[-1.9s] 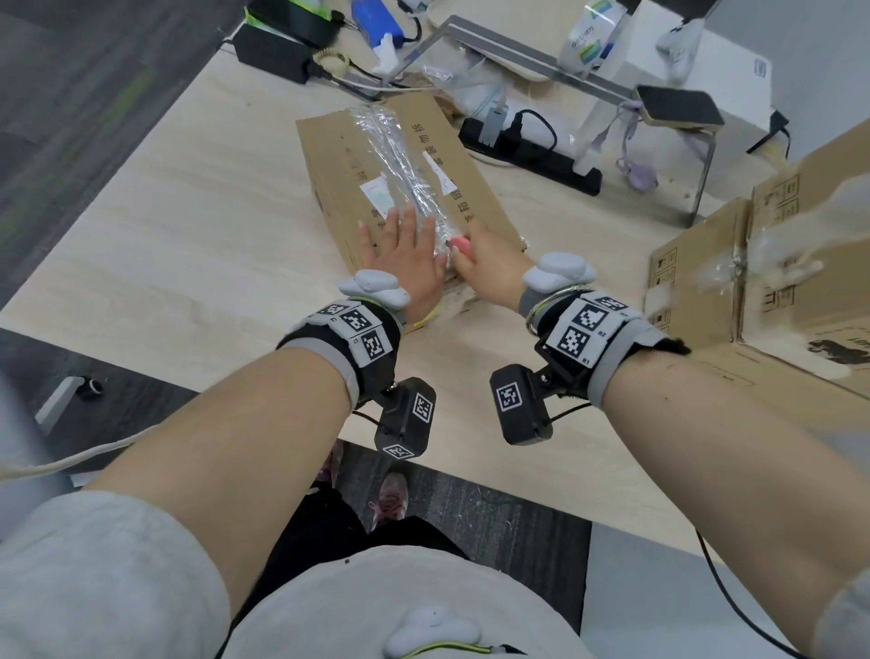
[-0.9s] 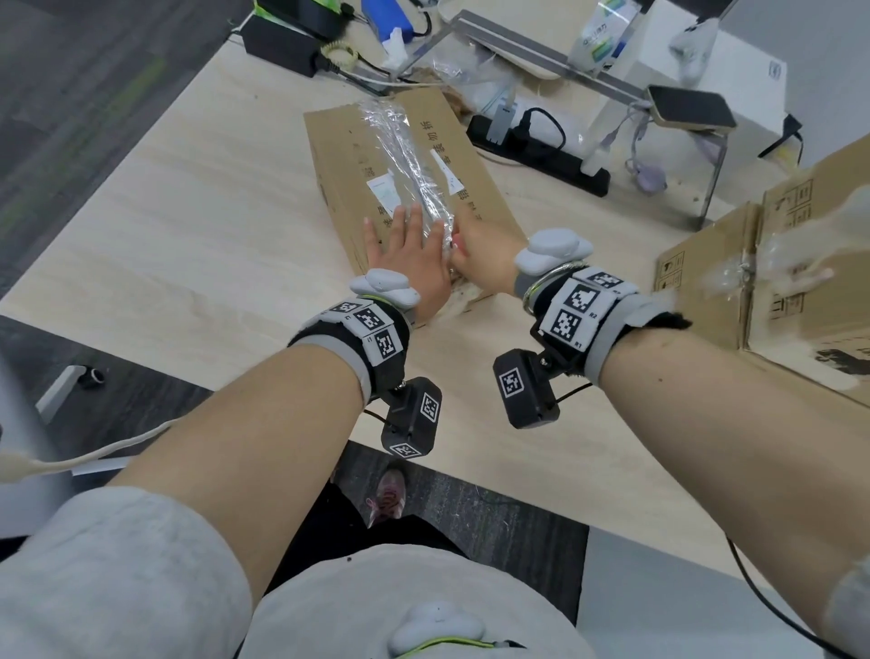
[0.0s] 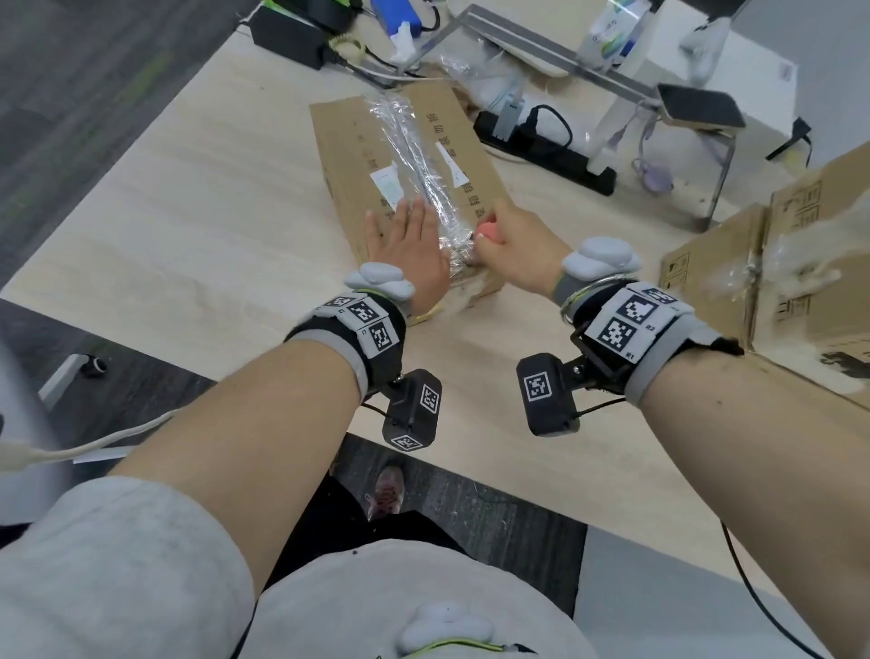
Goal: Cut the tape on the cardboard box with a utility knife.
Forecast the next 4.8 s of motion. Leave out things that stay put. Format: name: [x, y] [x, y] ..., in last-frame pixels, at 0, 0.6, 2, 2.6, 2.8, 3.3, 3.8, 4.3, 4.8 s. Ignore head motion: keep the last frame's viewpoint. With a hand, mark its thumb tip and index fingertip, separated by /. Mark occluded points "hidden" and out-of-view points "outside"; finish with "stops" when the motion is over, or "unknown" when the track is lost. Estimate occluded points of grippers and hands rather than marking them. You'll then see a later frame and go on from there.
small pink utility knife: [488, 232] [459, 235] [456, 235] [474, 255] [487, 222] [436, 137] [409, 98] [396, 96] [401, 110]
left hand: [444, 244]/[426, 200] [443, 246]/[430, 206] [442, 245]/[429, 204] [446, 244]/[431, 203] [446, 240]/[432, 211] [379, 159]/[377, 127] [392, 142]/[388, 112] stops
right hand: [476, 237]/[478, 237] [456, 240]/[458, 220] [456, 243]/[459, 220] [470, 256]/[474, 246] [475, 225]/[477, 218] [425, 130]/[429, 132] [400, 90]/[413, 92] [392, 98]/[407, 92] [402, 104]/[413, 101]

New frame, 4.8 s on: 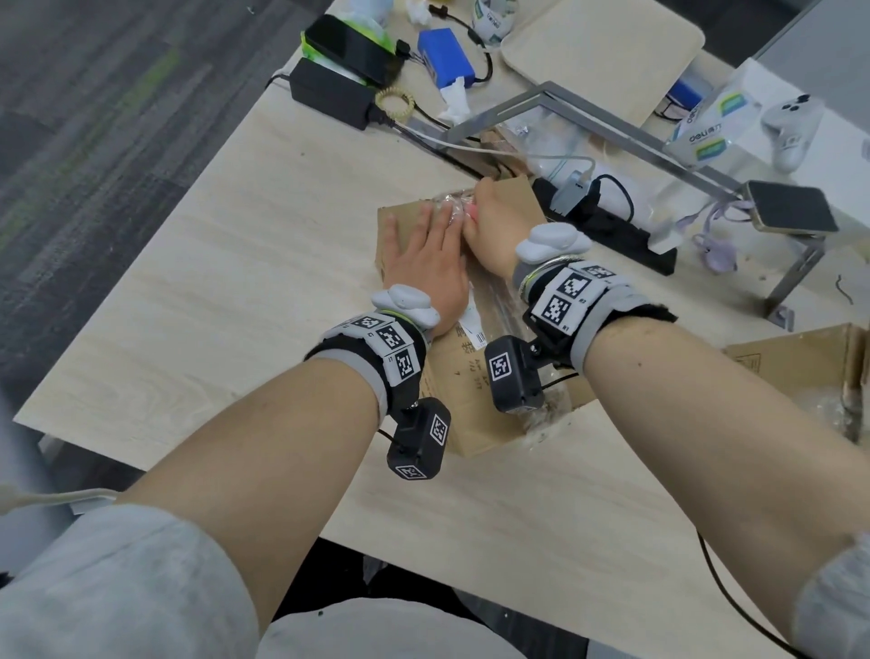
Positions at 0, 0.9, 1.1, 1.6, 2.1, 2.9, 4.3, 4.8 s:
small pink utility knife: [470, 212] [478, 241] [479, 243] [481, 250] [488, 262] [494, 282] [508, 310] [512, 318]
left hand: [460, 252]/[456, 212] [462, 252]/[457, 212] [463, 258]/[460, 215] [466, 271]/[465, 232] [468, 277]/[463, 233] [478, 287]/[468, 245] [491, 328]/[486, 285] [492, 332]/[487, 286]
right hand: [474, 209]/[483, 200] [480, 239]/[487, 227] [484, 242]/[489, 234] [484, 243]/[491, 233] [491, 260]/[498, 244] [494, 287]/[506, 261] [508, 309]/[522, 296] [510, 321]/[522, 287]

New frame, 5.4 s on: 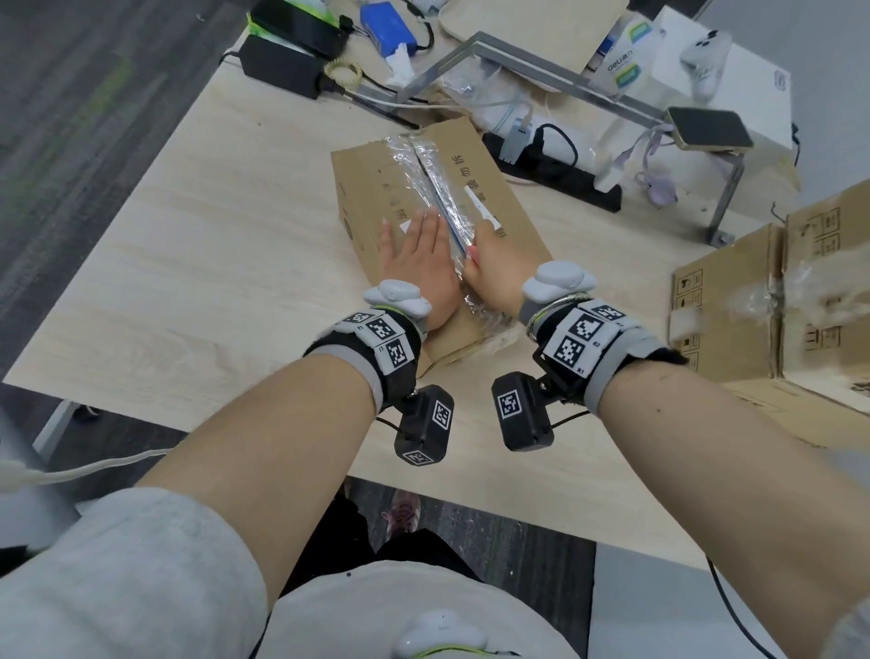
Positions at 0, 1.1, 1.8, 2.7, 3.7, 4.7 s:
small pink utility knife: [473, 254] [480, 265] [483, 273] [499, 303] [499, 288] [494, 282]
left hand: [450, 251]/[438, 212] [454, 273]/[449, 236] [471, 287]/[466, 250] [469, 292]/[466, 254] [468, 289]/[458, 250] [473, 289]/[470, 253]
right hand: [473, 251]/[482, 238] [488, 264]/[492, 253] [486, 274]/[493, 246] [503, 304]/[511, 289] [495, 286]/[504, 279] [500, 283]/[500, 254]

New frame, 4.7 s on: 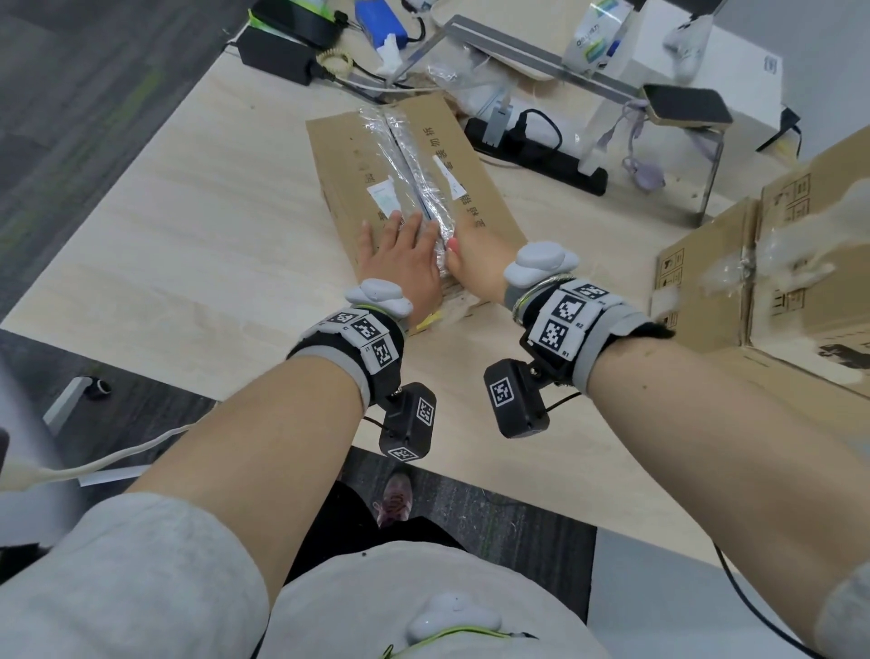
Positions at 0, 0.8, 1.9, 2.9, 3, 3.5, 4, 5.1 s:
small taped cardboard box: [413, 207] [415, 207] [421, 229] [422, 221] stops
small pink utility knife: [453, 246] [467, 273] [523, 270] [520, 289] [520, 289] [516, 304] stops
left hand: [432, 252]/[432, 219] [430, 255]/[429, 219] [474, 268]/[481, 263] [483, 306]/[475, 263] [484, 304]/[477, 265] [495, 285]/[480, 275] [491, 282]/[490, 278] [489, 277]/[486, 281]
right hand: [456, 246]/[460, 220] [469, 272]/[474, 259] [517, 268]/[517, 265] [515, 285]/[519, 281] [514, 285]/[521, 282] [519, 305]/[521, 297] [517, 310]/[517, 306] [520, 310]/[511, 310]

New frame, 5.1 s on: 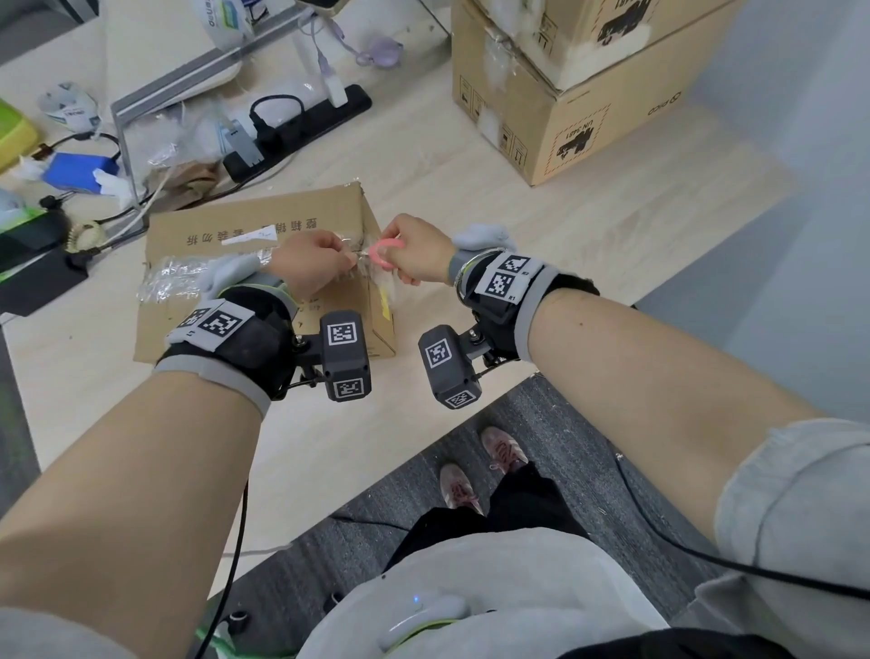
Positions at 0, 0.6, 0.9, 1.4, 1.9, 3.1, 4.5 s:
small taped cardboard box: [262, 272] [271, 277] [275, 284] [273, 286] [271, 285] [259, 297] [306, 319]
small pink utility knife: [385, 251] [397, 243] [389, 251] [388, 248] [384, 257] [335, 225] [346, 338]
left hand: [350, 255]/[349, 260] [347, 237]/[330, 252] [336, 261]/[340, 216] [351, 268]/[371, 205] [351, 267]/[365, 231] [324, 262]/[296, 213] [293, 377]/[280, 385]
right hand: [397, 250]/[389, 258] [395, 242]/[398, 242] [387, 248]/[392, 245] [388, 248]/[387, 251] [385, 256]/[388, 269] [342, 229]/[322, 232] [355, 424]/[333, 350]

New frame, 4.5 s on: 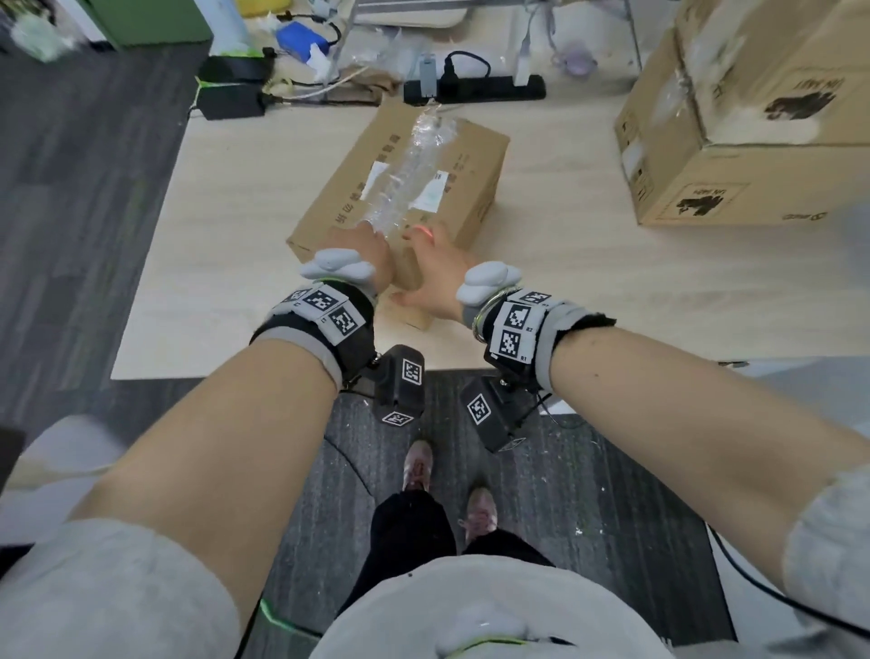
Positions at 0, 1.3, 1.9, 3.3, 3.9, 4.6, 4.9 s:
small taped cardboard box: [404, 201] [374, 224] [372, 220] [380, 226] stops
small pink utility knife: [423, 232] [482, 205] hidden [484, 258] [486, 264] [490, 258] [497, 247]
left hand: [369, 238]/[355, 244] [453, 249]/[435, 245] [450, 234]/[440, 231] [457, 243]/[457, 242] [462, 218]/[451, 217] [453, 232]/[478, 197] [454, 240]/[486, 211]
right hand: [391, 299]/[407, 239] [478, 209]/[474, 184] [465, 224]/[481, 187] [487, 256]/[482, 252] [485, 261]/[484, 257] [492, 257]/[488, 252] [497, 241]/[496, 240]

